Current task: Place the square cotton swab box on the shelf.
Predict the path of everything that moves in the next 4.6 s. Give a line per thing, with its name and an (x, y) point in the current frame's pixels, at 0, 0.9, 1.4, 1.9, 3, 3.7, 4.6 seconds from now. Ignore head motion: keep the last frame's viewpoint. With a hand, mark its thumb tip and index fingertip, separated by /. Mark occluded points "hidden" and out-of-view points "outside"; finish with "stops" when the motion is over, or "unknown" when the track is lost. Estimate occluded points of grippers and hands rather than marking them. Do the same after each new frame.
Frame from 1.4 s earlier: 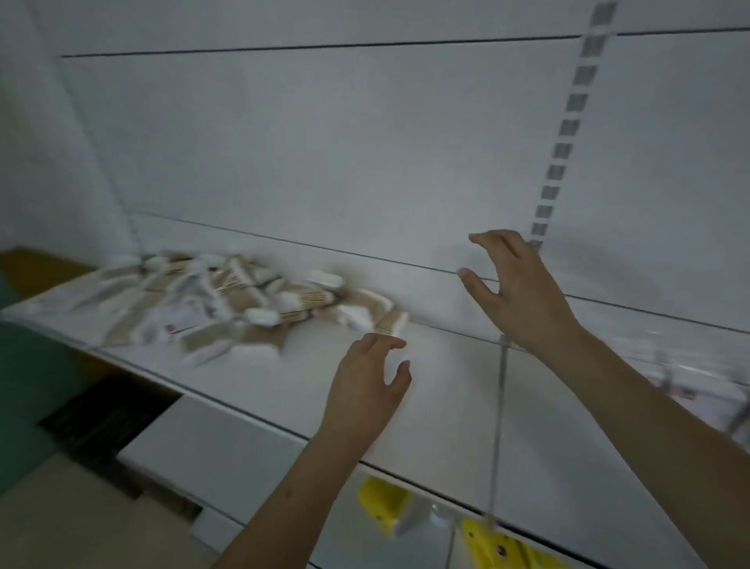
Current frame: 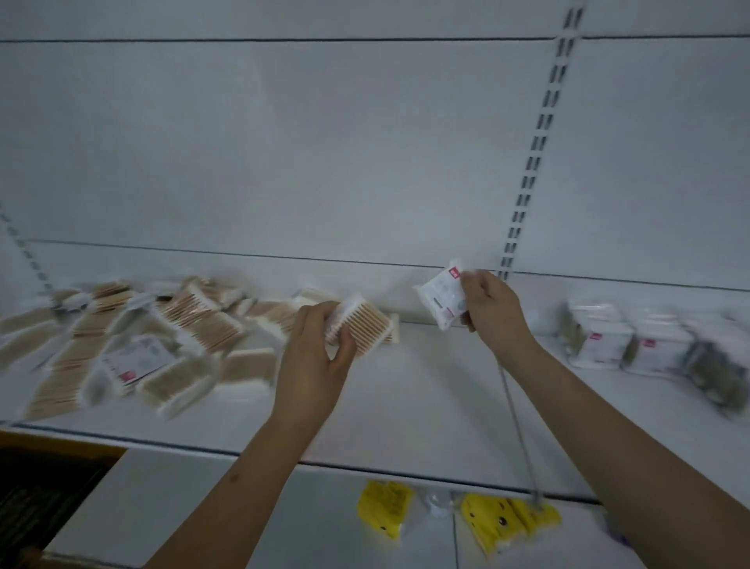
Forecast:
square cotton swab pack: (361, 325) (607, 366) (621, 359) (620, 346) hidden hidden (609, 342)
square cotton swab pack: (444, 296) (679, 358) (689, 365) (694, 368) hidden hidden (658, 344)
square cotton swab pack: (247, 371) (247, 371) (247, 371) (247, 371) (247, 371) (277, 353) (426, 319)
square cotton swab pack: (380, 326) (380, 326) (380, 326) (380, 326) (380, 326) (359, 322) (493, 301)
left hand: (344, 326)/(343, 309) (604, 355)/(606, 336) (622, 361)/(624, 353) (646, 357)/(609, 320) (353, 369)/(342, 353) (285, 366)/(272, 349) (422, 327)/(412, 312)
right hand: (465, 274)/(460, 297) (680, 347)/(679, 333) (683, 344)/(689, 343) (682, 344)/(688, 344) (393, 303)/(393, 281) (362, 334)/(367, 322) (505, 310)/(503, 305)

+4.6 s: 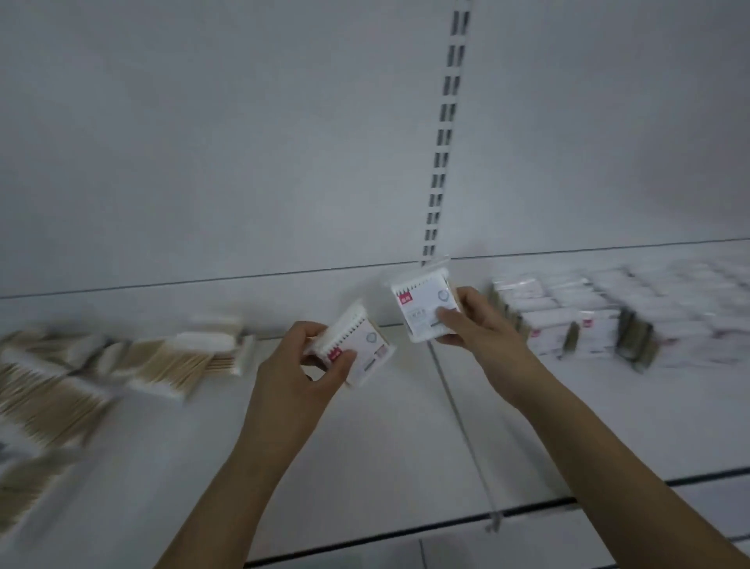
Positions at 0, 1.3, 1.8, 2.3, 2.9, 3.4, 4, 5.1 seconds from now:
square cotton swab pack: (354, 346) (570, 343) hidden hidden hidden hidden (579, 355) hidden
square cotton swab pack: (427, 304) (611, 344) hidden hidden hidden hidden (648, 359) hidden
square cotton swab pack: (170, 370) (170, 370) (170, 370) (170, 370) (183, 374) (141, 377) (486, 365) (569, 351)
square cotton swab pack: (211, 334) (211, 334) (211, 334) (211, 334) (222, 337) (235, 291) (538, 298) (623, 354)
left hand: (352, 352)/(336, 337) (552, 358)/(525, 348) (477, 354)/(458, 320) (187, 425)/(165, 398) (183, 400)/(155, 380) (85, 395)/(132, 394) (481, 345)/(472, 333) (566, 361)/(562, 329)
right hand: (440, 311)/(437, 304) (580, 357)/(623, 310) (539, 256)/(560, 220) (214, 342)/(215, 290) (223, 350)/(223, 333) (243, 279)/(245, 278) (554, 287)/(556, 273) (627, 369)/(631, 328)

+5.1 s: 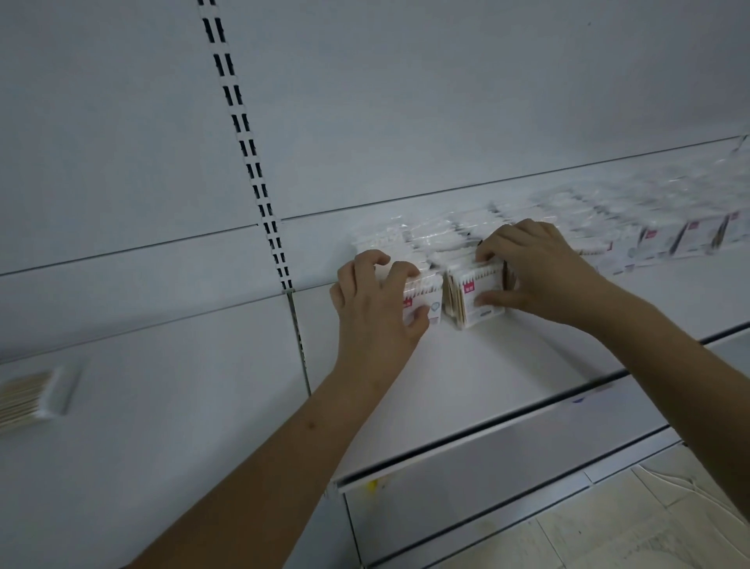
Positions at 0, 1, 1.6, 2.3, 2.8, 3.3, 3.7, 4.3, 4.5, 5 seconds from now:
square cotton swab pack: (420, 298) hidden hidden hidden (400, 310) (400, 310) (400, 310) hidden hidden hidden
square cotton swab pack: outside outside outside outside (209, 282) (270, 280) stops
square cotton swab pack: (29, 399) (29, 399) (25, 414) (120, 374) (299, 255) (326, 272) (317, 266) (305, 272) stops
left hand: (420, 309)/(411, 276) (187, 373)/(176, 351) outside outside (209, 291)/(196, 281) (267, 292)/(251, 287) (260, 285)/(241, 279) (242, 301)/(222, 284) (146, 347)/(136, 323) outside
right hand: (480, 306)/(482, 265) (127, 199)/(137, 153) outside/(9, 403) (119, 390)/(116, 373) (312, 248)/(303, 226) (337, 252)/(326, 237) (342, 242)/(335, 242) (262, 221)/(263, 205) (137, 223)/(136, 194) outside

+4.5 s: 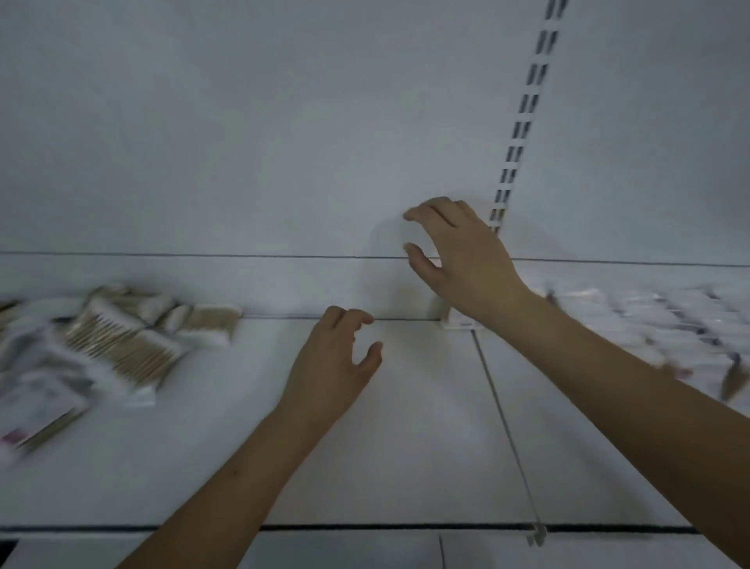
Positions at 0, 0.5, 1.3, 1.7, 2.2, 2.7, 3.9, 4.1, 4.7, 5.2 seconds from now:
square cotton swab pack: (144, 358) (144, 358) (154, 351) (173, 341) (368, 309) (471, 313) hidden hidden hidden (472, 316)
square cotton swab pack: (209, 324) (209, 324) (217, 331) (301, 332) (495, 315) (532, 326) hidden hidden hidden hidden
square cotton swab pack: (35, 411) (35, 411) (35, 411) (35, 411) (35, 411) (35, 411) (35, 411) (35, 411) (27, 397) (61, 378)
square cotton swab pack: hidden hidden hidden hidden (145, 379) (145, 379) (145, 379) (145, 379) (142, 368) (186, 334)
left hand: (379, 343)/(372, 320) (158, 394)/(133, 364) (149, 379)/(132, 354) (166, 344)/(155, 326) (358, 303)/(363, 297) (464, 325)/(455, 297) (25, 428)/(10, 408) outside (5, 442)/outside (46, 391)/(34, 337)
right hand: (411, 245)/(411, 220) (206, 343)/(202, 301) (209, 340)/(224, 325) (301, 328)/(302, 318) (498, 314)/(493, 296) (535, 314)/(534, 297) (101, 312)/(118, 278) (42, 357)/(67, 316) (109, 375)/(128, 353) (182, 317)/(186, 331)

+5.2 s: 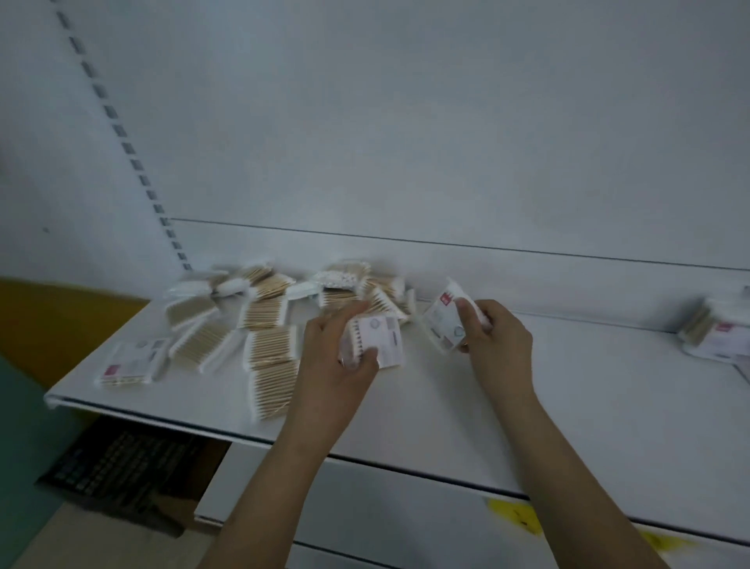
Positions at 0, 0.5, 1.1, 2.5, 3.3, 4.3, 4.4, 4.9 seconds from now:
square cotton swab pack: (377, 340) (590, 345) (736, 347) hidden hidden hidden hidden outside
square cotton swab pack: (451, 316) (704, 363) outside hidden hidden hidden hidden outside
square cotton swab pack: (274, 388) (274, 388) (274, 388) (274, 388) (337, 356) (414, 310) (462, 301) outside
square cotton swab pack: (388, 306) (388, 306) (388, 306) (388, 306) (373, 314) (471, 263) (536, 254) outside
left hand: (371, 350)/(369, 303) (583, 343)/(609, 319) (723, 351)/(680, 305) (369, 342)/(366, 328) (351, 359)/(318, 351) (404, 308)/(402, 303) (450, 298)/(444, 298) (742, 333)/(749, 315)
right hand: (464, 300)/(461, 312) (729, 372)/(731, 353) outside (387, 299)/(389, 268) (387, 320)/(368, 294) (476, 231)/(463, 211) (538, 221)/(525, 197) outside

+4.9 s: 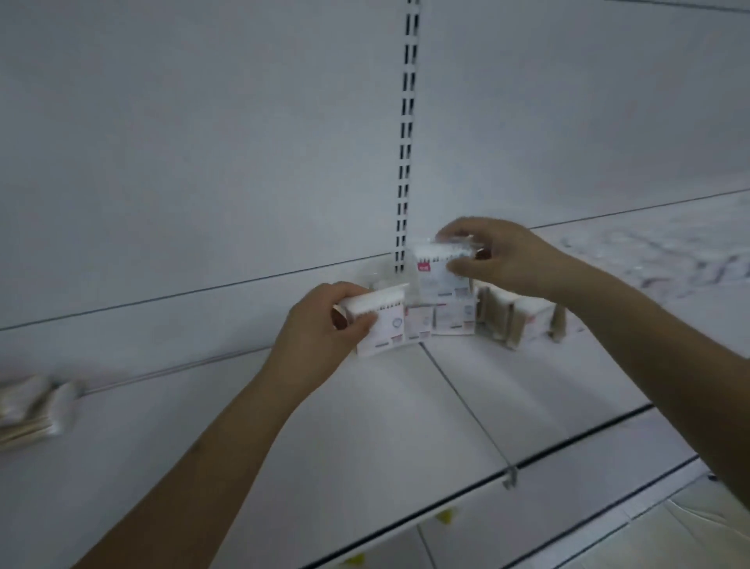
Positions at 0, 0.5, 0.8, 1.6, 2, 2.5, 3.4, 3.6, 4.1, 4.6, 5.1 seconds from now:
square cotton swab pack: (377, 319) (415, 326) (411, 328) hidden hidden hidden hidden hidden hidden hidden hidden
square cotton swab pack: (443, 271) (463, 317) (458, 320) hidden hidden hidden hidden hidden hidden hidden hidden
square cotton swab pack: hidden hidden hidden outside outside outside (316, 374) (405, 344) (434, 336) (419, 340) hidden
square cotton swab pack: outside outside outside outside outside outside (415, 338) (469, 318) (478, 326) (464, 337) hidden
left hand: (371, 314)/(370, 297) (409, 330)/(395, 305) (379, 331)/(352, 306) outside outside outside (321, 370)/(314, 349) (400, 341)/(395, 320) (423, 334)/(422, 314) (341, 361)/(327, 319) outside
right hand: (450, 265)/(436, 246) (471, 302)/(461, 286) (415, 254)/(408, 228) outside outside outside (438, 329)/(427, 314) (494, 306)/(479, 294) (485, 319)/(475, 297) (345, 251)/(348, 209) outside

